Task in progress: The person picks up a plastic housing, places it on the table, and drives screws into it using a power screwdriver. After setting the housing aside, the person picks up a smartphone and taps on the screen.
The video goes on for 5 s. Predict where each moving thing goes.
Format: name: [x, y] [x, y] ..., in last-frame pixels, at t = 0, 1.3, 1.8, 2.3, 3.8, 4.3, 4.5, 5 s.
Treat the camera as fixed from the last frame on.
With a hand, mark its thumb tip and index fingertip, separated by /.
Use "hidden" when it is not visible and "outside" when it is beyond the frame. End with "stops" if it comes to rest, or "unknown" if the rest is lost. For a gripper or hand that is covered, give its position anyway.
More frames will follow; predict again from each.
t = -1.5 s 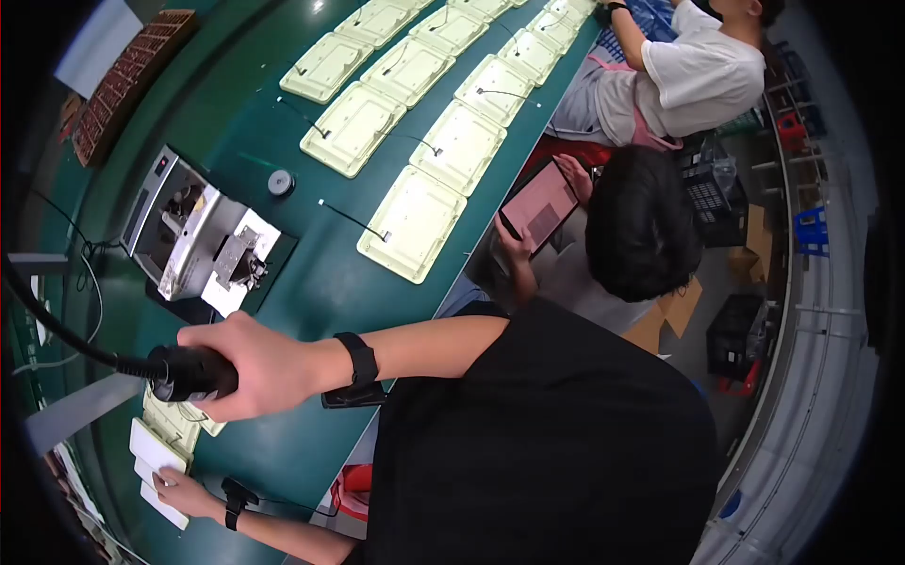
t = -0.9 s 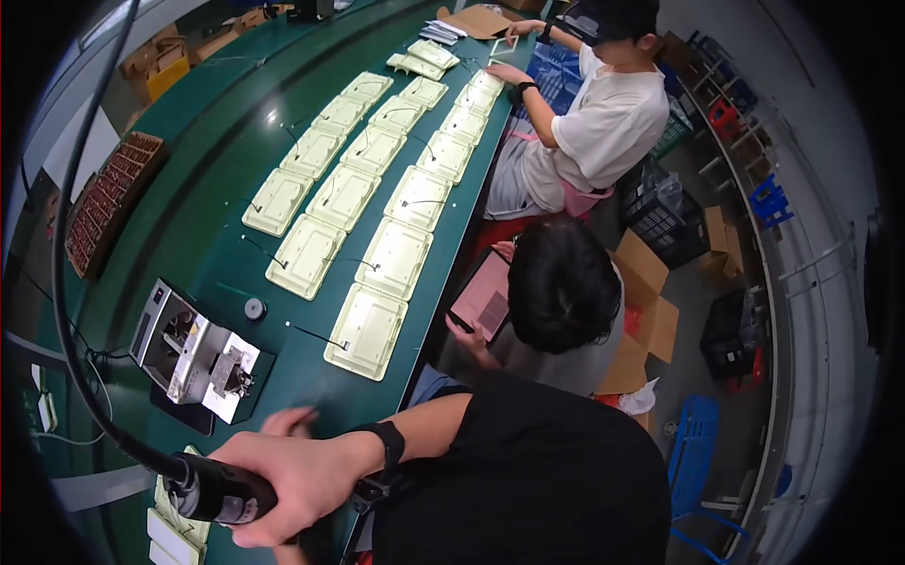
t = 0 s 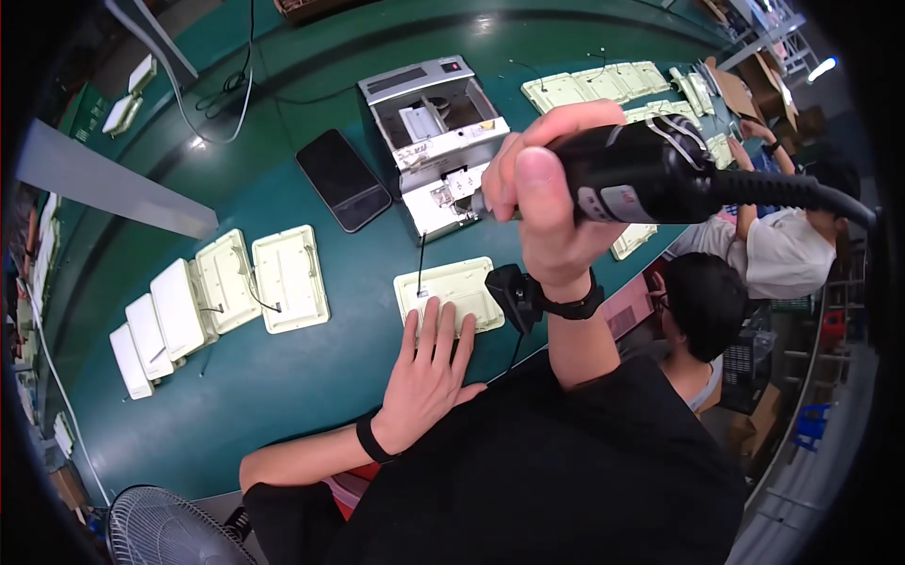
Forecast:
black electric screwdriver: [608, 177] [540, 263] [623, 274] [573, 152] [415, 242] [553, 136] [536, 161] [596, 164]
cream plastic housing with wire: [450, 298] [434, 319] [449, 308] [435, 308] [403, 330] [426, 295] [421, 297] [444, 299]
left hand: [481, 385]/[466, 318] [449, 383]/[461, 340] [449, 387]/[462, 335] [447, 396]/[460, 332] [447, 392]/[447, 346] [446, 394]/[451, 322] [446, 395]/[449, 325] [452, 379]/[464, 336]
right hand: [515, 149]/[541, 128] [449, 267]/[475, 241] [530, 255]/[551, 224] [582, 167]/[588, 136] [375, 289]/[392, 244] [464, 157]/[493, 124] [471, 174]/[487, 164] [562, 112]/[559, 111]

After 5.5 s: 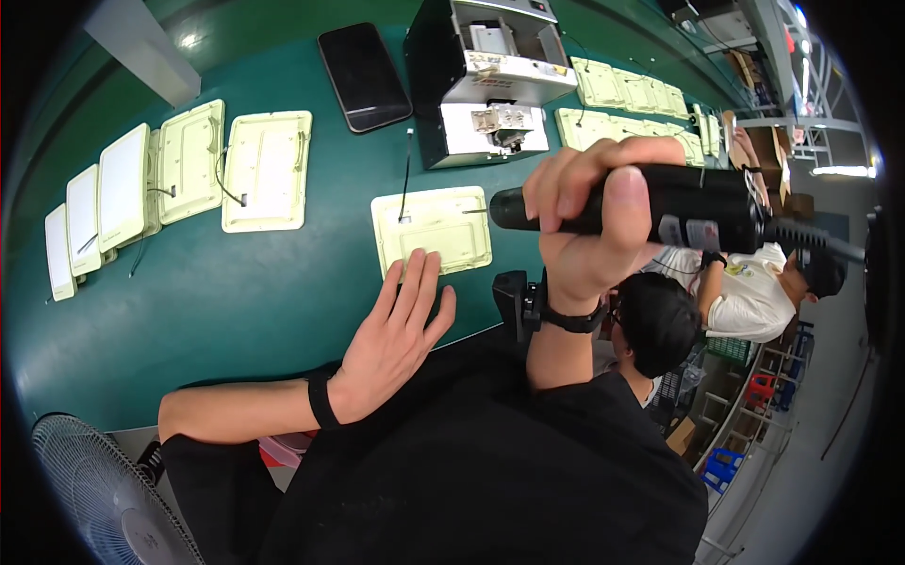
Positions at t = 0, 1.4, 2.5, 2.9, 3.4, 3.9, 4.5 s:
black electric screwdriver: [636, 205] [630, 230] [617, 194] [615, 191] [672, 134] [606, 264] [593, 283]
cream plastic housing with wire: [431, 232] [429, 225] [426, 212] [443, 202] [435, 209] [409, 219] [414, 219]
left hand: [418, 333]/[443, 286] [431, 328]/[436, 286] [437, 332]/[432, 274] [416, 293]/[423, 236] [415, 264]/[414, 190] [411, 264]/[417, 189] [406, 269]/[421, 190]
right hand: [628, 172]/[624, 150] [687, 228]/[657, 182] [555, 157]/[573, 156] [572, 166]/[590, 164] [654, 85]/[652, 85] [582, 258]/[586, 214] [545, 268]/[558, 238]

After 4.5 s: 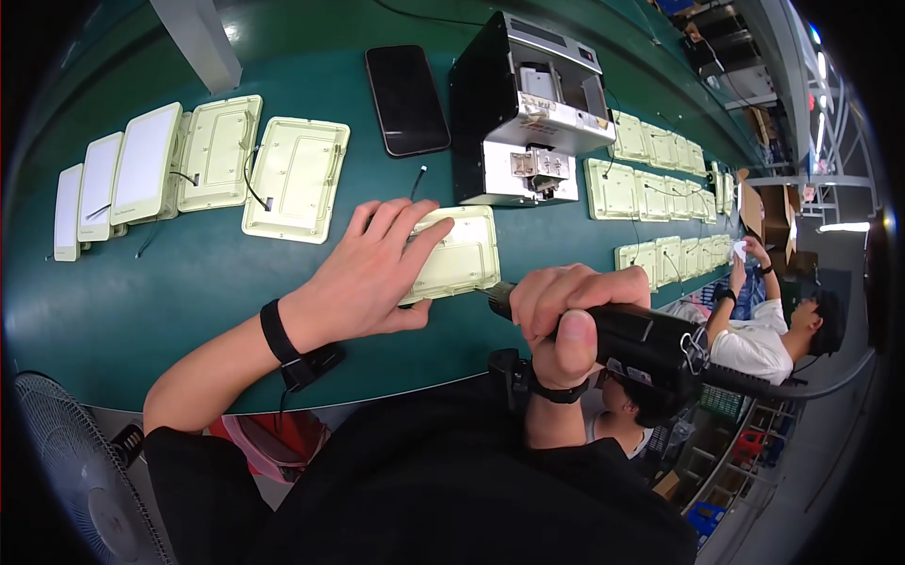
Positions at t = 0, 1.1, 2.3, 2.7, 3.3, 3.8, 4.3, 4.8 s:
black electric screwdriver: [615, 336] [582, 362] [539, 321] [714, 400] [702, 297] [693, 261] [702, 233] [684, 227]
cream plastic housing with wire: [445, 254] [439, 258] [438, 250] [418, 275] [217, 149] [183, 148] stops
cream plastic housing with wire: [296, 179] [296, 179] [296, 179] [296, 179] [296, 179] [282, 167] [288, 161] [242, 149]
left hand: [421, 300]/[448, 224] [418, 300]/[445, 225] [411, 300]/[451, 219] [385, 304]/[371, 269] [169, 176]/[165, 174] [374, 169]/[388, 116] [312, 207]/[303, 139] [260, 189]/[250, 131]
right hand: [574, 319]/[584, 289] [570, 371]/[576, 311] [452, 324]/[480, 290] [719, 444]/[718, 379] [687, 328]/[667, 278] [671, 263]/[669, 233] [698, 217]/[682, 200] [656, 212]/[653, 205]

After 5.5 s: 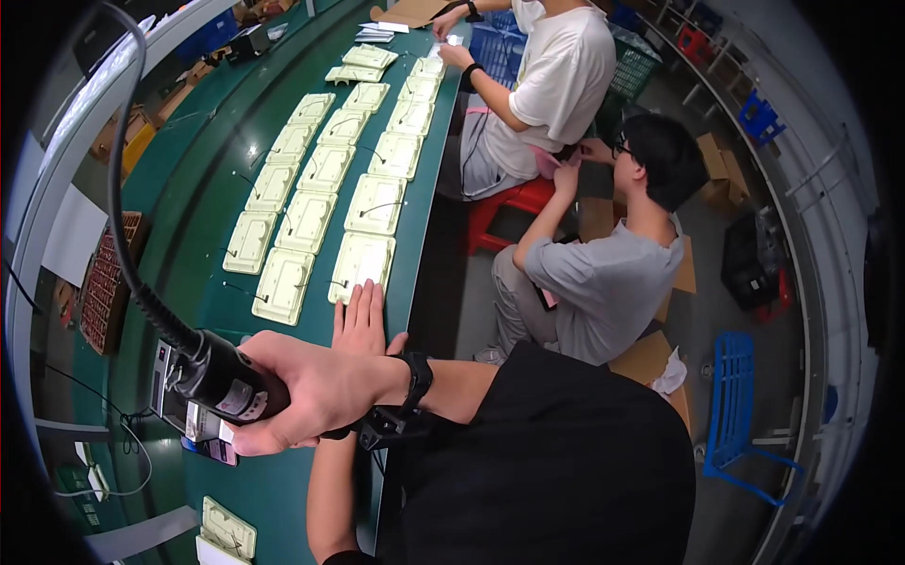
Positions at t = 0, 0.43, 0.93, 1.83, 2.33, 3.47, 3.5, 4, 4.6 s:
black electric screwdriver: [233, 381] [237, 352] [181, 411] [237, 494] [206, 470] [230, 444] stops
cream plastic housing with wire: [362, 268] [316, 432] [321, 459] [330, 453] [316, 455] stops
left hand: [395, 330]/[380, 282] [385, 459]/[347, 431] [388, 475]/[353, 453] [393, 473]/[368, 454] [381, 474]/[348, 449] [382, 478]/[345, 449] [376, 477]/[345, 449] [378, 479]/[349, 450] [383, 477]/[344, 451]
right hand: [244, 460]/[246, 434] [221, 407]/[223, 381] [168, 422]/[170, 401] [233, 504]/[233, 475] [191, 473]/[184, 447] [218, 446]/[214, 426] [217, 444]/[214, 425] [222, 443]/[215, 426] [220, 445]/[222, 428]

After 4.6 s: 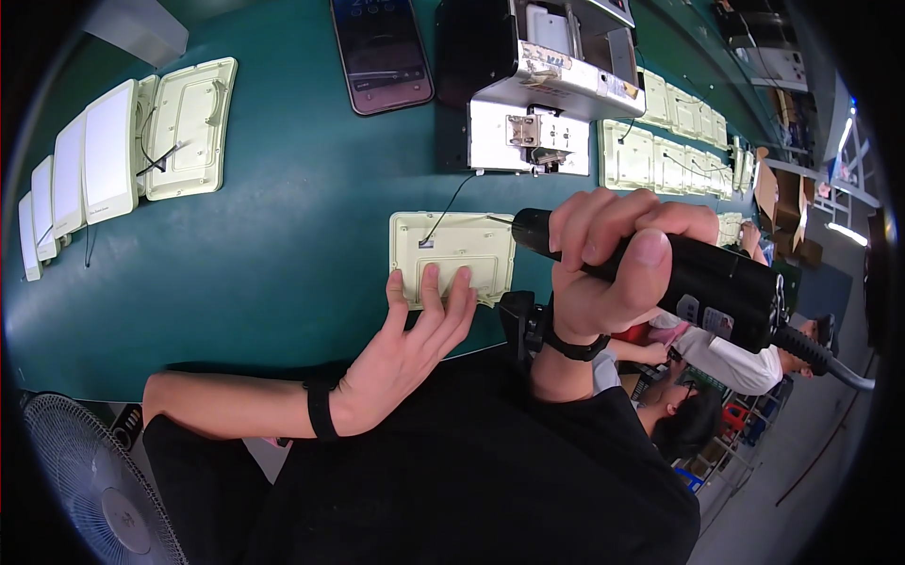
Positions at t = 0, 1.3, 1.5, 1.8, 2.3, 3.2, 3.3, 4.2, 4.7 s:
black electric screwdriver: [653, 271] [665, 305] [657, 299] [656, 292] [731, 243] [467, 371] [455, 367] [750, 240] [633, 411]
cream plastic housing with wire: [451, 258] [440, 232] [440, 233] [439, 231] [439, 232] [431, 234] [428, 234] [439, 235] [441, 230]
left hand: [429, 338]/[461, 288] [388, 275]/[423, 188] [388, 276]/[420, 184] [382, 276]/[406, 180] [393, 281]/[404, 181] [401, 273]/[401, 185] [399, 273]/[400, 185] [390, 281]/[403, 182] [388, 275]/[401, 178]
right hand: [655, 247]/[652, 224] [670, 276]/[669, 252] [657, 265]/[654, 252] [666, 262]/[654, 252] [781, 197]/[769, 184] [479, 373]/[489, 288] [428, 340]/[454, 277] [810, 223]/[773, 197] [648, 443]/[665, 366]

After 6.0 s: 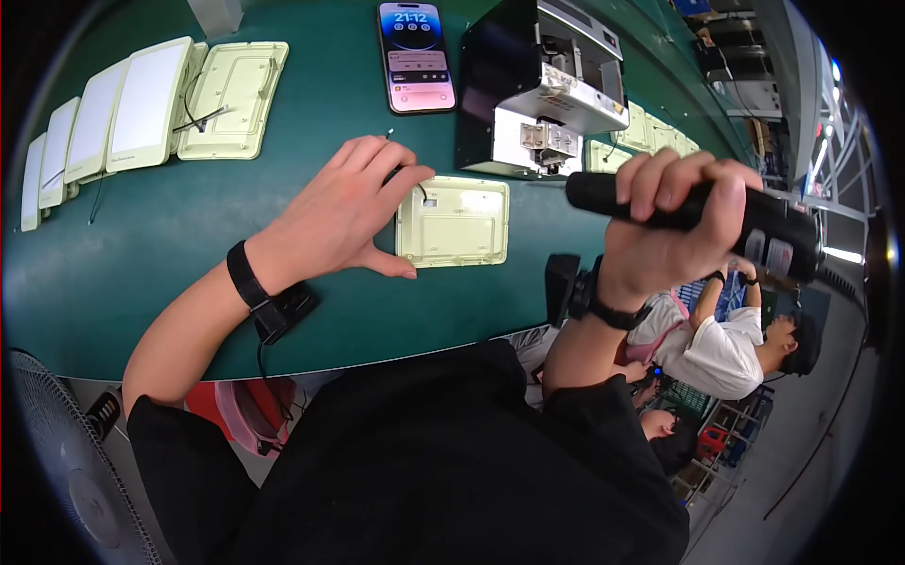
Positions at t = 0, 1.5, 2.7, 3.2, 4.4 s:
black electric screwdriver: [696, 215] [701, 365] [549, 236] [528, 243] [698, 354]
cream plastic housing with wire: [452, 222] [298, 136] [282, 40] [198, 78] [107, 87]
cream plastic housing with wire: [608, 157] [608, 157] [608, 157] [608, 157] [596, 209]
left hand: [405, 264]/[426, 173] [237, 142]/[227, 151] [294, 128]/[306, 59] [227, 139]/[248, 76] [575, 265]/[594, 223]
right hand: [737, 184]/[714, 175] [717, 411]/[715, 348] [489, 262]/[503, 235] [458, 264]/[471, 238] [708, 375]/[702, 342]

